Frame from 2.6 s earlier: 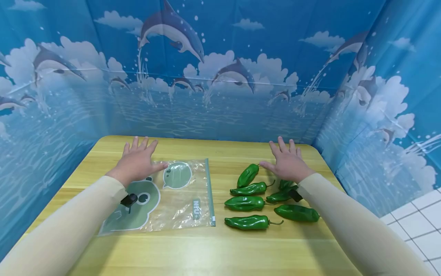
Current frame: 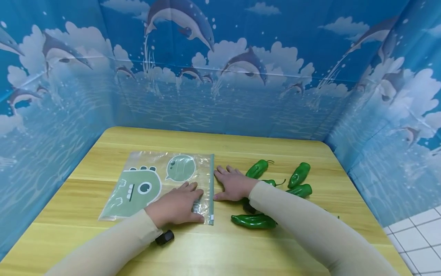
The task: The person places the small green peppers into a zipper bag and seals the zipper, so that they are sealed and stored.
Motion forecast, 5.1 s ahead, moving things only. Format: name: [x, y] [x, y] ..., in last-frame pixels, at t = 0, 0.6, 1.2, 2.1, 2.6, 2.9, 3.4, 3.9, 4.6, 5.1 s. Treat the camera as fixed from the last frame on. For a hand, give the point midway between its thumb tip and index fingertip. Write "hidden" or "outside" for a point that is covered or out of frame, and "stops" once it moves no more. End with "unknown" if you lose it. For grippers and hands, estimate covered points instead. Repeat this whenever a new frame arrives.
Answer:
left hand: [211, 205] [213, 205] [211, 201] [212, 194] [217, 192] [215, 190] [212, 187] [211, 185] [211, 186] [207, 185]

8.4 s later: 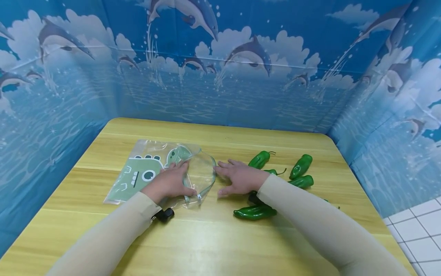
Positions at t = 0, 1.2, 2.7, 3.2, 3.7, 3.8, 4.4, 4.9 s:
small green pepper: [301, 166] [301, 166] [297, 161] [268, 154] [237, 162] [233, 164] [220, 169] [214, 173]
right hand: [222, 179] [296, 156] [306, 163] [277, 156] [246, 164] [242, 166] [228, 171] [223, 173]

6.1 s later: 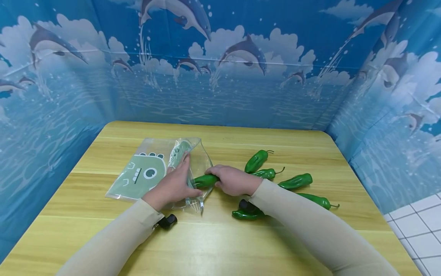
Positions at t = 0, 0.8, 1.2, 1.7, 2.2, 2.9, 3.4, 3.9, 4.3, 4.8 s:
small green pepper: [205, 181] [200, 183] [197, 184] [197, 184] [197, 184] [196, 185] stops
right hand: [216, 179] [214, 181] [214, 181] [213, 184] [212, 183] [211, 182] [218, 171] [244, 156] [264, 155] [265, 158]

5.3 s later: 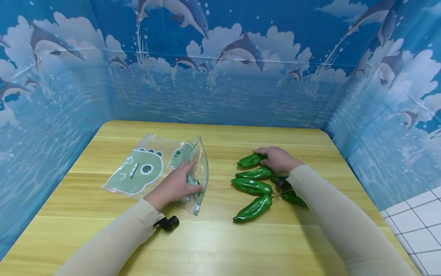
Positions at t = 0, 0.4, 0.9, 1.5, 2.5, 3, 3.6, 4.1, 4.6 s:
small green pepper: [252, 160] [251, 161] [251, 160] [250, 160] [223, 166] [215, 171] [211, 175] [207, 178] [205, 179]
right hand: [263, 157] [263, 157] [263, 157] [263, 157] [235, 165] [228, 169] [224, 173] [218, 177] [218, 178]

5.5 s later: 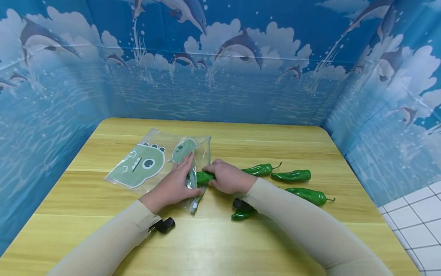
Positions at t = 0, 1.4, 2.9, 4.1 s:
small green pepper: [201, 178] [192, 178] [178, 177] [172, 177]

